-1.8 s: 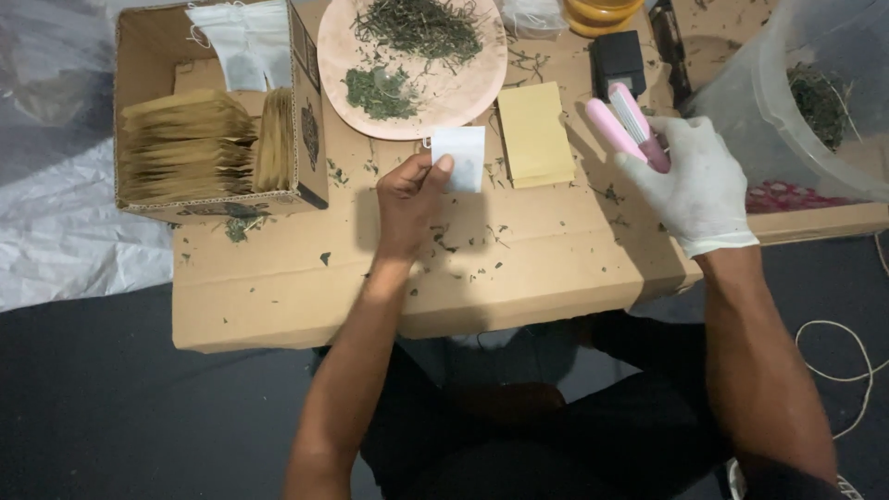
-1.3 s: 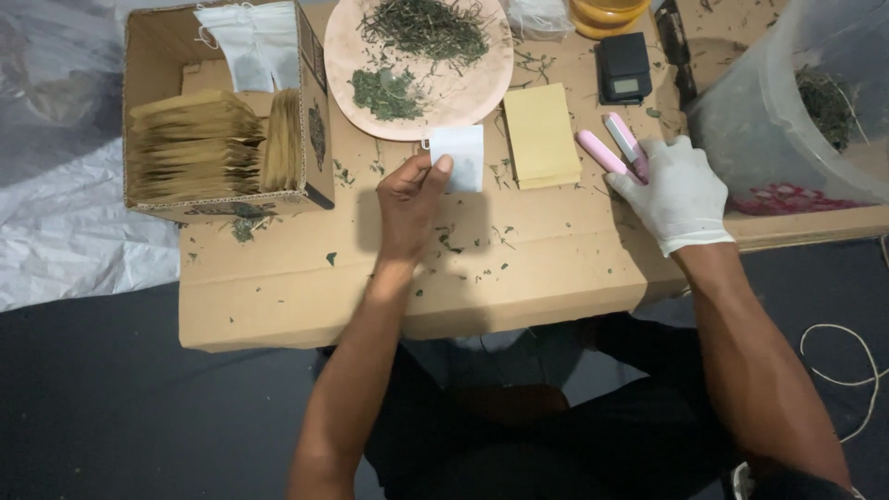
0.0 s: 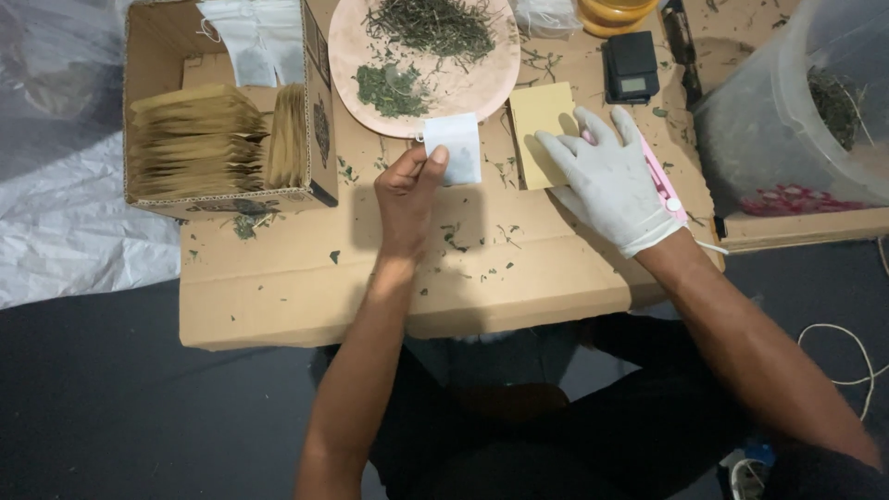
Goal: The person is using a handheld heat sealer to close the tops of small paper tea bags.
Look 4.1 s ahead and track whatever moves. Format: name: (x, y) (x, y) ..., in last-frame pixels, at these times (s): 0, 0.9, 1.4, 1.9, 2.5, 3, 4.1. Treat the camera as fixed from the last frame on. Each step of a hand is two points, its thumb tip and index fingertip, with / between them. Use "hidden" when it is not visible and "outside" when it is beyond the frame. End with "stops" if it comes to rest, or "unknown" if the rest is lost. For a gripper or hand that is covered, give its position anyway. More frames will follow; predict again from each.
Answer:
white tea bag: (453, 149) (467, 161) (499, 192) (507, 193) (502, 199) (492, 199) (486, 184)
brown paper pouch: (542, 128) (556, 97) (523, 176) (523, 189) (512, 213) (507, 210) (492, 161)
left hand: (440, 152)/(450, 153) (455, 171)/(464, 172) (492, 199)/(493, 189) (490, 205)/(496, 191) (489, 206)/(495, 189) (495, 197)/(499, 187) (485, 187)/(487, 176)
right hand: (556, 191)/(544, 137) (601, 119)/(603, 100) (531, 174)/(534, 169) (537, 153)/(523, 76) (503, 191)/(474, 139) (497, 199)/(501, 181) (501, 182)/(506, 124)

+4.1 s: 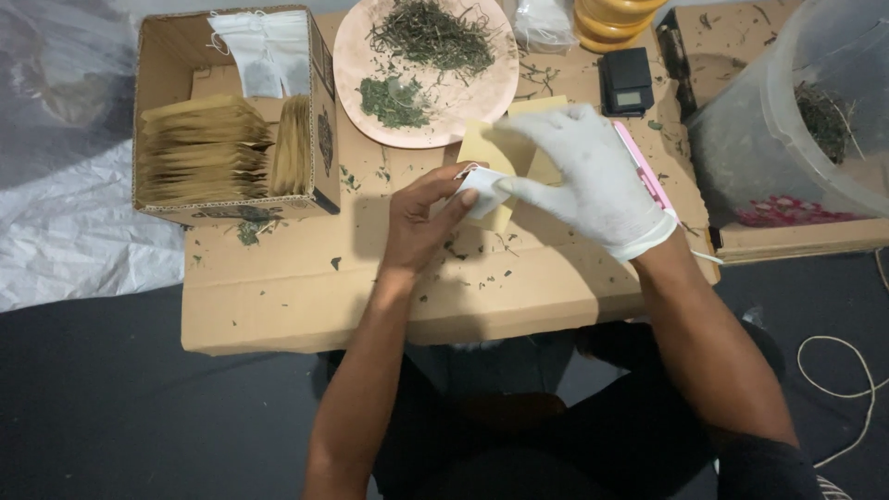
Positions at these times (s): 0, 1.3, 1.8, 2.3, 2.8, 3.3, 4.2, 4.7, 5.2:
white tea bag: (483, 192) (477, 195) (554, 96) (519, 179) (521, 198) (523, 204) (515, 201) (505, 202) (511, 216)
brown paper pouch: (489, 169) (487, 149) (429, 196) (455, 155) (460, 174) (467, 168) (489, 157) (492, 161) (504, 164)
left hand: (483, 194)/(484, 184) (477, 191)/(481, 182) (374, 162)/(415, 153) (390, 165)/(443, 161) (447, 171)/(438, 160) (453, 159)/(445, 153) (493, 145)/(480, 163) (494, 149)/(482, 161) (507, 168)/(479, 186)
right hand: (498, 189)/(502, 133) (492, 197)/(473, 182) (557, 148)/(545, 115) (515, 148)/(521, 143) (514, 177)/(517, 172) (506, 176)/(523, 178) (496, 180)/(510, 182) (508, 171)/(509, 171) (509, 187)/(521, 188)

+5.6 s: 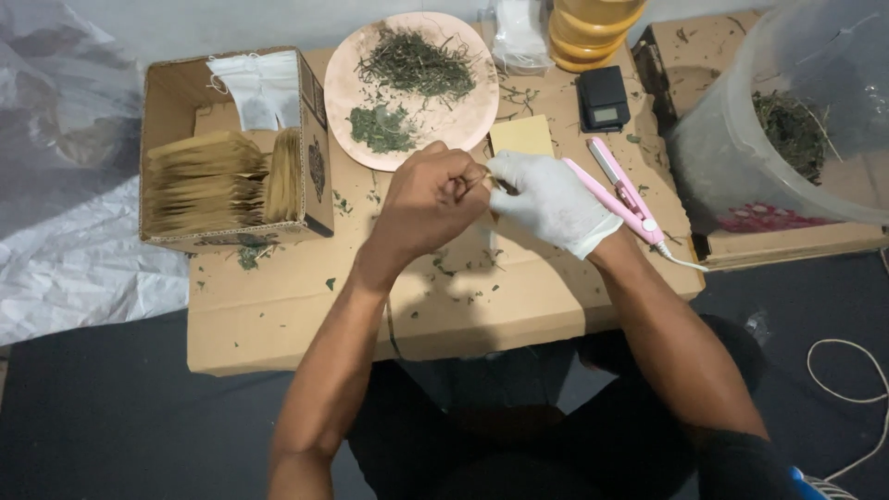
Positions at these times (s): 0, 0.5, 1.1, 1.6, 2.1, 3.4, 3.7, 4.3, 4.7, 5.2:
white tea bag: (492, 229) (501, 240) hidden hidden hidden (497, 170) (486, 172) (463, 168) (466, 174) hidden
brown paper pouch: (488, 182) (486, 194) (496, 210) (491, 210) (493, 209) (471, 202) (467, 197) (454, 192) stops
left hand: (488, 186)/(465, 208) (502, 231)/(511, 135) (518, 244)/(520, 158) (517, 242)/(518, 169) (515, 233)/(501, 176) (509, 233)/(461, 162) (503, 222)/(451, 161) (499, 202)/(437, 153) (497, 196)/(439, 158) (494, 203)/(434, 168)
right hand: (481, 198)/(498, 196) (493, 201)/(500, 201) (507, 216)/(500, 208) (497, 206)/(495, 191) (486, 207)/(482, 176) (505, 166)/(500, 146) (493, 166)/(469, 140) (472, 176)/(480, 168) (474, 181)/(473, 182) (466, 189)/(480, 190)

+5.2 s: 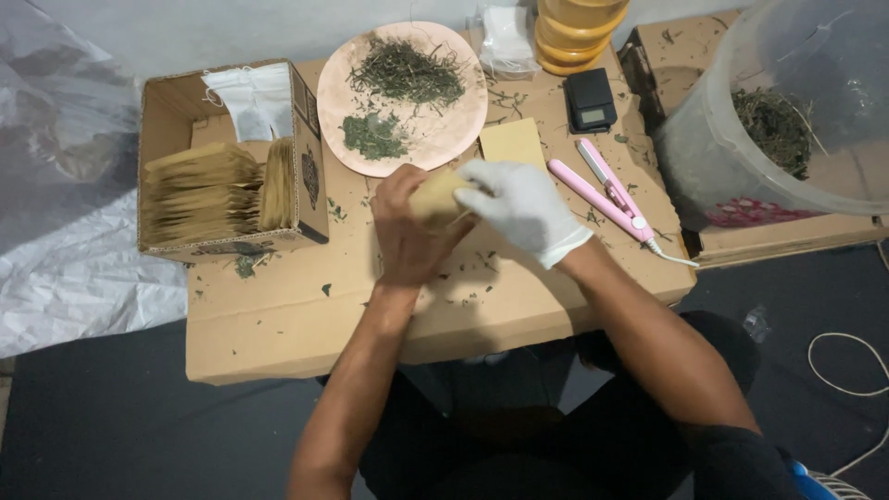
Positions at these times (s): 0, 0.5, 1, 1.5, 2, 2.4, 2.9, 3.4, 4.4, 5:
brown paper pouch: (438, 201) (444, 191) (440, 199) (435, 206) (439, 204) (442, 206) (441, 212) (445, 202) (451, 176) (463, 202)
left hand: (483, 208)/(421, 175) (412, 194)/(405, 207) (411, 209)/(433, 169) (411, 204)/(434, 204) (420, 209)/(434, 196) (433, 204)/(449, 179) (430, 216)/(458, 165) (436, 218)/(426, 199) (452, 192)/(449, 204) (457, 192)/(454, 196)
right hand: (454, 195)/(468, 195) (484, 190)/(479, 193) (480, 203)/(475, 200) (468, 217)/(471, 223) (469, 211)/(466, 217) (475, 223)/(457, 220) (469, 242)/(456, 237) (462, 214)/(459, 204) (451, 203)/(482, 210) (460, 202)/(477, 215)

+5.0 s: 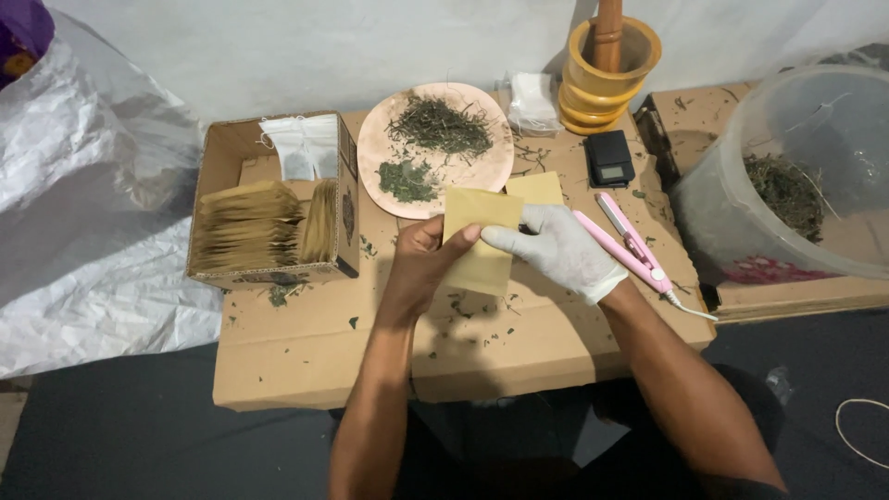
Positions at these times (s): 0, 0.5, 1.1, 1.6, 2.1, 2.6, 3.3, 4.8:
pink handheld heat sealer: (628, 244) (628, 244) (628, 244) (628, 244) (616, 236) (630, 237) (530, 236) (508, 236)
brown paper pouch: (479, 240) (481, 251) (485, 263) (484, 249) (443, 211) (450, 219) (473, 234) (479, 250)
left hand: (474, 231)/(471, 235) (474, 225)/(469, 233) (473, 217)/(472, 211) (473, 223)/(472, 207) (430, 210)/(431, 210) (440, 217)/(441, 216) (459, 240)/(464, 238) (472, 251)/(468, 255)
right hand: (477, 240)/(492, 252) (484, 240)/(502, 258) (492, 230)/(498, 237) (500, 215)/(506, 220) (594, 234)/(629, 206) (622, 259)/(645, 239) (527, 272)/(537, 215) (505, 254)/(505, 226)

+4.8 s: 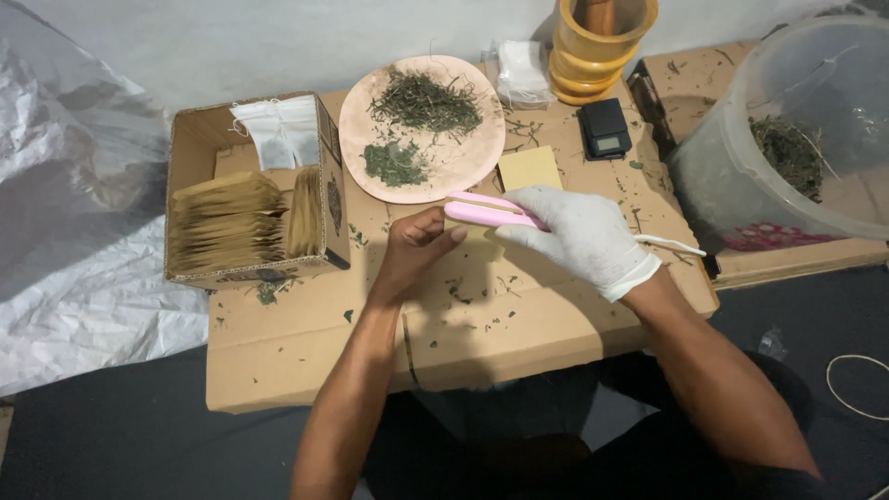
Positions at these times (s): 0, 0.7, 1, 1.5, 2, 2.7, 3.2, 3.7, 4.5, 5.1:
brown paper pouch: (479, 231) (487, 212) (492, 210) (482, 208) (486, 207) (481, 209) (488, 206) (485, 206) (491, 214) (487, 222)
left hand: (471, 232)/(467, 236) (479, 207)/(482, 200) (486, 212)/(486, 198) (498, 212)/(483, 188) (468, 200)/(466, 183) (525, 216)/(502, 195) (486, 206)/(473, 184) (460, 204)/(451, 180) (482, 206)/(473, 200) (472, 214)/(473, 210)

